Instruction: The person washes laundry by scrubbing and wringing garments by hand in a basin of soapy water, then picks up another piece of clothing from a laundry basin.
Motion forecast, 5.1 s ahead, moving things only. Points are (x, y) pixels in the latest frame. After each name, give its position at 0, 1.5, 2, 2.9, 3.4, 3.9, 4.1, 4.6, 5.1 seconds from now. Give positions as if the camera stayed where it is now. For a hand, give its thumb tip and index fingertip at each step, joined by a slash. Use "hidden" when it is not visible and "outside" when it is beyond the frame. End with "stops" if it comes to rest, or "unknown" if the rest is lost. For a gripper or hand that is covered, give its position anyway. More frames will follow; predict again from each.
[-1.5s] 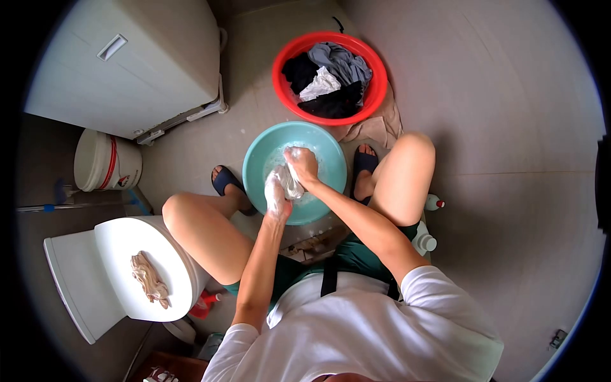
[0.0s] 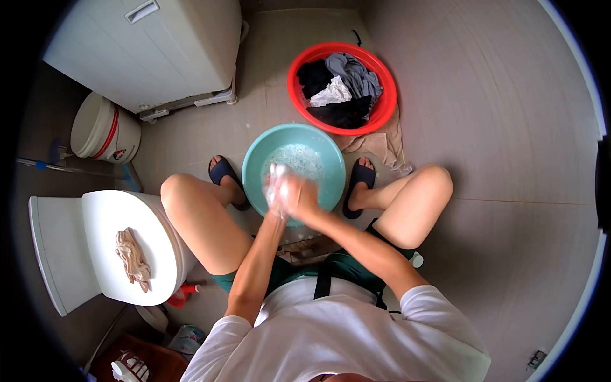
white striped underwear: (280, 186) (277, 188) (283, 182) (276, 186) (300, 185) (309, 167) (312, 165) (317, 162) (301, 169)
left hand: (279, 168)/(286, 164) (274, 169)/(281, 174) (280, 167)/(287, 166) (274, 165)/(282, 169) (291, 168)/(299, 166) (301, 185)/(288, 148) (289, 176)/(288, 156) (288, 163)/(293, 158) (326, 147)/(325, 141)
right hand: (280, 178)/(287, 182) (274, 179)/(280, 182) (282, 163)/(289, 173) (274, 180)/(280, 184) (299, 149)/(304, 157) (324, 150)/(315, 143) (328, 152)/(320, 136) (330, 160)/(321, 141) (317, 156)/(313, 110)

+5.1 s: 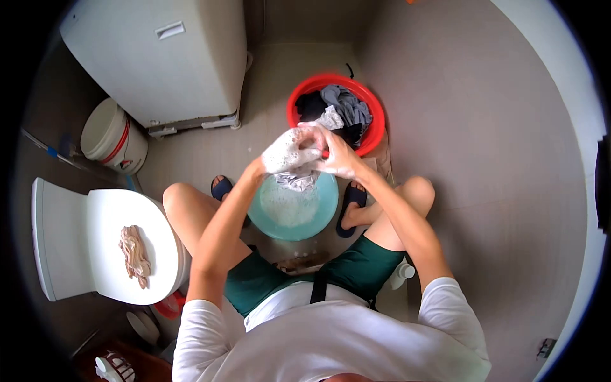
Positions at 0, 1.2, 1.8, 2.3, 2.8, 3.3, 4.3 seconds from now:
white striped underwear: (298, 172) (358, 115) (342, 69) (331, 111) (302, 142) (320, 149) (316, 165)
left hand: (318, 153)/(317, 149) (269, 75)/(230, 64) (219, 28)/(229, 22) (225, 79)/(221, 80) (268, 65)/(291, 58) (259, 92)/(331, 92) (289, 179)/(286, 171)
right hand: (311, 162)/(308, 125) (462, 80)/(466, 82) (441, 73)/(452, 77) (417, 93)/(427, 96) (320, 156)/(314, 128) (398, 136)/(364, 125) (343, 177)/(334, 148)

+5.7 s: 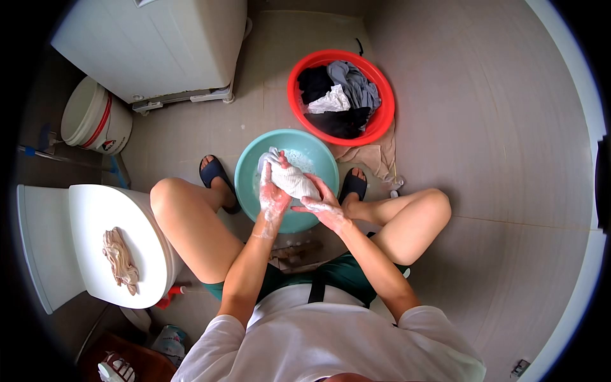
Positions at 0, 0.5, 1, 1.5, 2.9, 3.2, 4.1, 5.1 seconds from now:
white striped underwear: (291, 179) (279, 185) (286, 182) (277, 192) (293, 182) (285, 193) (281, 189) (305, 167)
left hand: (266, 162)/(282, 153) (280, 172)/(287, 166) (277, 171)/(291, 169) (276, 170)/(286, 165) (265, 164)/(265, 158) (262, 161)/(259, 156) (278, 169)/(291, 168) (283, 164)/(283, 159)
right hand: (305, 196)/(304, 173) (280, 182)/(288, 174) (280, 177)/(288, 179) (277, 184)/(287, 188) (312, 180)/(316, 171) (290, 212)/(292, 199) (287, 178)/(293, 180) (321, 153)/(319, 151)

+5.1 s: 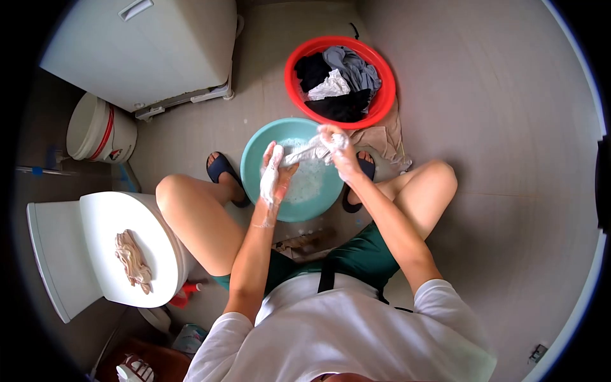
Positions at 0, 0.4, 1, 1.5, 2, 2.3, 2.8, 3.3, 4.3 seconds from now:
white striped underwear: (305, 152) (309, 149) (282, 176) (284, 178) (297, 168) (301, 178) (277, 181) (298, 176) (277, 181)
left hand: (282, 150)/(283, 146) (288, 156)/(291, 148) (269, 147)/(282, 159) (285, 160)/(290, 161) (290, 162)/(299, 159) (290, 162)/(301, 160) (275, 166)/(282, 168) (288, 163)/(298, 159) (279, 163)/(286, 162)
right hand: (320, 136)/(318, 134) (324, 147)/(325, 139) (288, 186)/(290, 177) (283, 172)/(289, 170) (296, 155)/(302, 152) (292, 159)/(298, 159) (280, 172)/(282, 164) (291, 160)/(293, 160) (277, 173)/(285, 172)

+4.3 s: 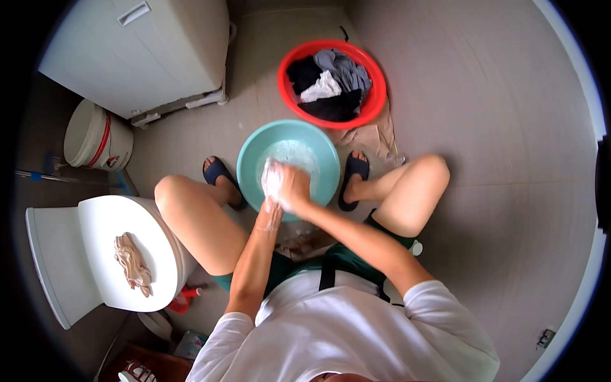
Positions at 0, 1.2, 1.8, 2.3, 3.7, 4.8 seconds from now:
white striped underwear: (273, 180) (281, 169) (296, 161) (290, 161) (275, 160) (277, 159)
left hand: (274, 162)/(281, 161) (272, 157)/(279, 158) (244, 144)/(263, 144) (245, 153)/(269, 140) (279, 162)/(287, 161) (271, 149)/(275, 143)
right hand: (273, 171)/(281, 170) (277, 154)/(285, 154) (326, 154)/(317, 146) (304, 162)/(307, 159) (279, 165)/(287, 174) (290, 187)/(295, 175)

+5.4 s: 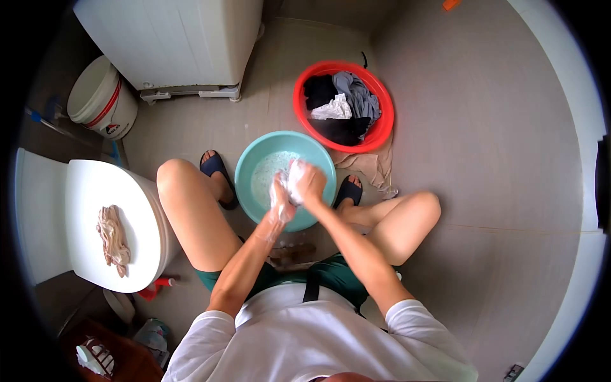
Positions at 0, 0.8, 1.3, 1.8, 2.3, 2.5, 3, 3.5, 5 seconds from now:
white striped underwear: (292, 181) (300, 179) (278, 183) (288, 184) (303, 176) (297, 174) (310, 172) (332, 184) (442, 106)
left hand: (275, 169)/(294, 169) (291, 170)/(300, 167) (277, 167)/(283, 167) (283, 173)/(289, 171) (286, 159)/(294, 162) (271, 142)/(280, 141) (314, 171)/(309, 141) (323, 161)/(332, 151) (400, 76)/(380, 16)
right hand: (289, 172)/(293, 173) (295, 163)/(301, 165) (283, 176)/(287, 180) (284, 178)/(288, 181) (319, 160)/(322, 162) (317, 189)/(315, 179) (314, 169)/(318, 152) (342, 186)/(354, 148) (531, 81)/(530, 82)

